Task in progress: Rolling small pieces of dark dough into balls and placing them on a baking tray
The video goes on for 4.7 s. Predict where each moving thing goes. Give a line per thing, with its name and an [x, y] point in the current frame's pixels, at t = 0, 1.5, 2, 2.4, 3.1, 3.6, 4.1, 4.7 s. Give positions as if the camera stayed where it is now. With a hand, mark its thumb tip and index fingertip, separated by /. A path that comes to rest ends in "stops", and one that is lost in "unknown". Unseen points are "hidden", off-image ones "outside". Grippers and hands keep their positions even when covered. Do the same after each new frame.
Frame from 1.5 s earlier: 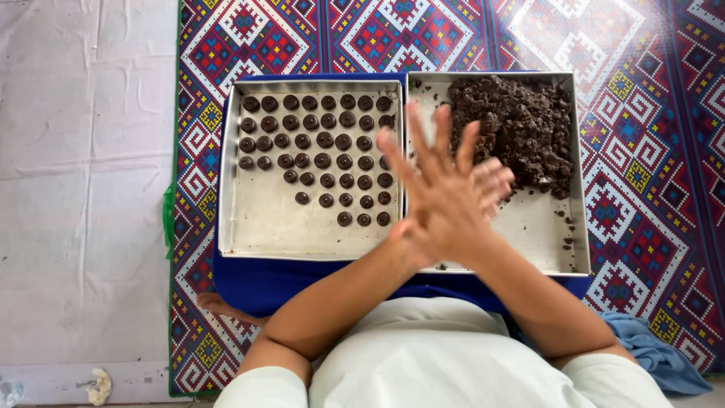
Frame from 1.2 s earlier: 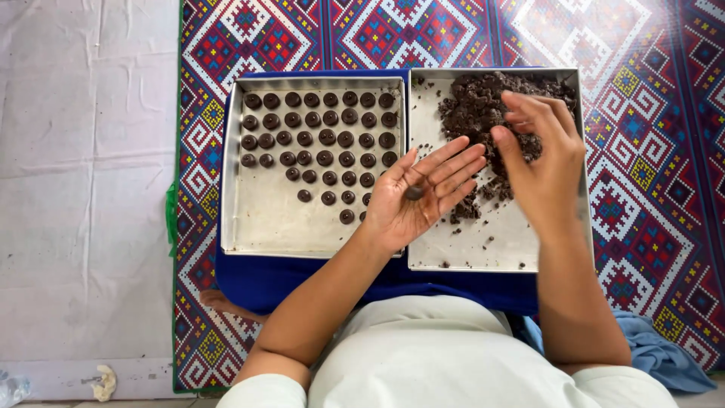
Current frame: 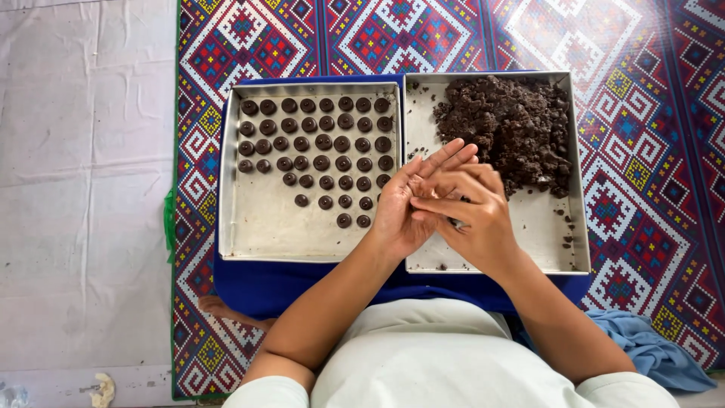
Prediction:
left hand: [421, 159]/[461, 143] [398, 175]/[459, 141] [429, 149]/[483, 146] [423, 154]/[474, 144] [430, 153]/[473, 162] [468, 189]/[511, 187] [406, 167]/[487, 152] [442, 162]/[494, 154]
right hand: [414, 208]/[411, 199] [404, 225]/[389, 141] [438, 202]/[422, 189] [432, 216]/[420, 202] [428, 223]/[429, 212] [414, 220]/[428, 110] [375, 305]/[353, 215] [388, 267]/[379, 153]

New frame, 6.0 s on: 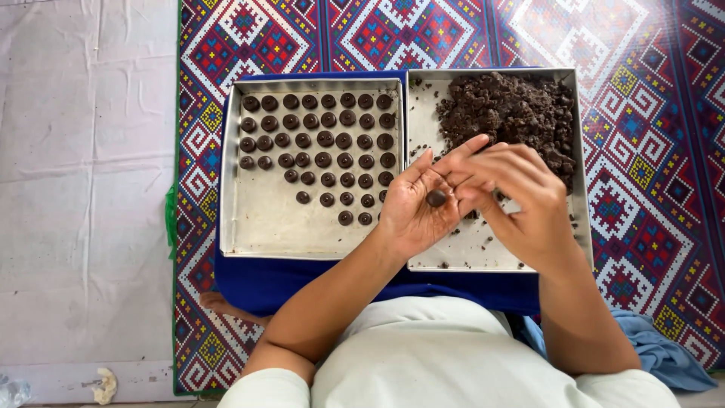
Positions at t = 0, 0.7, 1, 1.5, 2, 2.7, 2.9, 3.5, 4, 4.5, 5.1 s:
small dark dough ball: [436, 198] [428, 198] [427, 199] [421, 198] [374, 184] [394, 198] hidden hidden hidden hidden hidden
left hand: [434, 150]/[483, 141] [431, 145]/[476, 131] [422, 145]/[473, 132] [413, 138]/[461, 125] [361, 132]/[398, 109] [412, 159]/[424, 152] [446, 173]/[456, 169] [455, 174]/[463, 179] [456, 175]/[462, 177] [457, 177]/[468, 175] [454, 176]/[466, 171]
right hand: [460, 189]/[456, 163] [438, 228]/[436, 196] [439, 240]/[433, 207] [468, 230]/[445, 188] [448, 186]/[442, 173] [451, 175]/[450, 173] [462, 180]/[464, 180] [471, 174]/[472, 174] [469, 181]/[465, 174] [468, 175]/[468, 174] [482, 178]/[476, 171]

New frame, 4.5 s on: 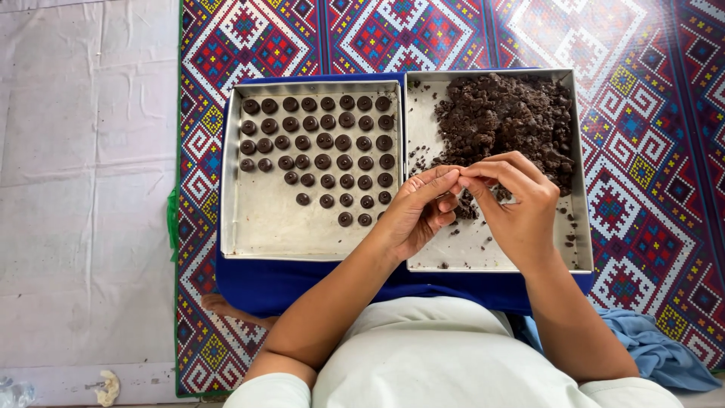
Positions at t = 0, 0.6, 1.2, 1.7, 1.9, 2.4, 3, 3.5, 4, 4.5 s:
left hand: [454, 174]/[464, 172] [451, 173]/[463, 169] [457, 180]/[464, 173] [451, 174]/[462, 172] [450, 172]/[461, 172] [454, 173]/[464, 176] [424, 152]/[469, 143] [414, 153]/[464, 138] stops
right hand: [464, 172]/[464, 171] [478, 174]/[471, 167] [467, 178]/[471, 159] [476, 174]/[484, 150] [480, 175]/[486, 159] [464, 176]/[462, 170] [460, 185]/[463, 178] [430, 199]/[431, 193] [443, 205]/[433, 205] [452, 205]/[434, 202]

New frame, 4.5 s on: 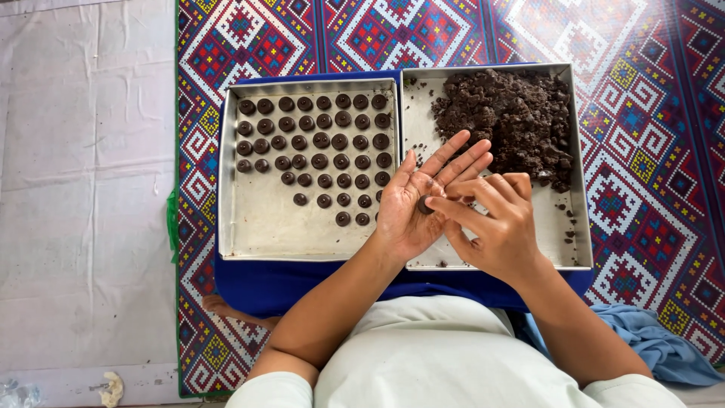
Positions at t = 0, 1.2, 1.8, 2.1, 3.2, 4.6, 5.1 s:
small dark dough ball: [426, 205] [428, 206] [431, 210] [429, 205] [427, 186] [379, 241] [379, 241]
left hand: [413, 150]/[467, 134] [416, 150]/[467, 140] [409, 149]/[471, 135] [409, 151]/[465, 134] [310, 145]/[352, 110] [401, 113]/[433, 92] [390, 118]/[424, 98]
right hand: [451, 206]/[433, 203] [448, 206]/[430, 219] [426, 220]/[426, 195] [434, 215]/[426, 210] [419, 203]/[417, 179] [475, 150]/[476, 129] [481, 153]/[477, 135]

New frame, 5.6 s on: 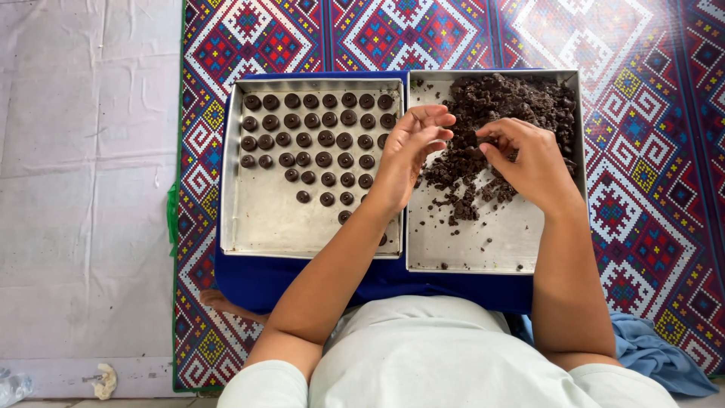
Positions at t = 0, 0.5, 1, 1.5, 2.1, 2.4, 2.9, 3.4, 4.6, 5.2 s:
small lump of dark dough: [484, 141] [472, 147] [468, 157] [460, 149] [473, 154] [474, 153] [473, 152] [469, 145] stops
left hand: [435, 129]/[445, 111] [476, 156]/[472, 141] [469, 152]/[470, 156] [458, 141]/[459, 138] [476, 160]/[472, 141] [473, 159]/[471, 143] [472, 160]/[468, 147] [463, 149]/[463, 132] [467, 148]/[466, 137] [469, 155]/[464, 144]
right hand: [484, 147]/[480, 133] [473, 149]/[477, 145] [468, 155]/[474, 148] [490, 150]/[488, 140] [470, 160]/[473, 147] [473, 156]/[476, 147] [473, 156]/[478, 147] [477, 156]/[476, 151] [475, 147]/[475, 138] [471, 148]/[470, 139]

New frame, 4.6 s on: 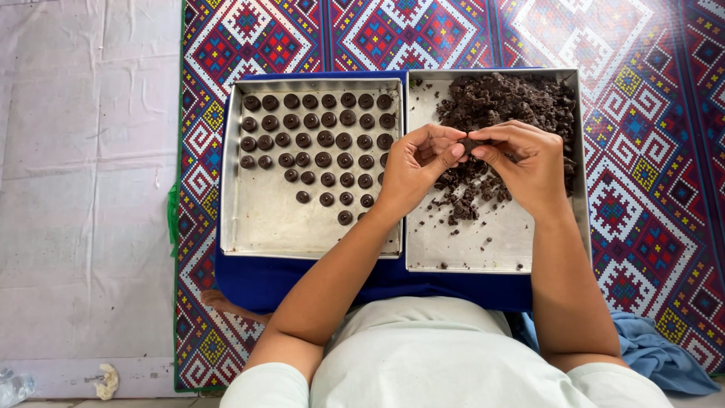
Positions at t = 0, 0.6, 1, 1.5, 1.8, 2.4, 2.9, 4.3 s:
small lump of dark dough: [469, 145] [467, 146] [462, 134] [458, 130] [455, 131] [468, 141] [466, 143] [430, 176]
left hand: [465, 146]/[463, 134] [467, 153]/[462, 142] [456, 139]/[459, 125] [453, 137]/[456, 117] [450, 135]/[454, 118] [464, 145]/[463, 131] [462, 145]/[463, 131] [423, 119]/[470, 109]
right hand: [473, 144]/[473, 135] [469, 146]/[468, 137] [486, 133]/[481, 119] [490, 128]/[472, 121] [484, 140]/[473, 137] [473, 142]/[474, 130] [480, 134]/[476, 127] [434, 187]/[430, 146]

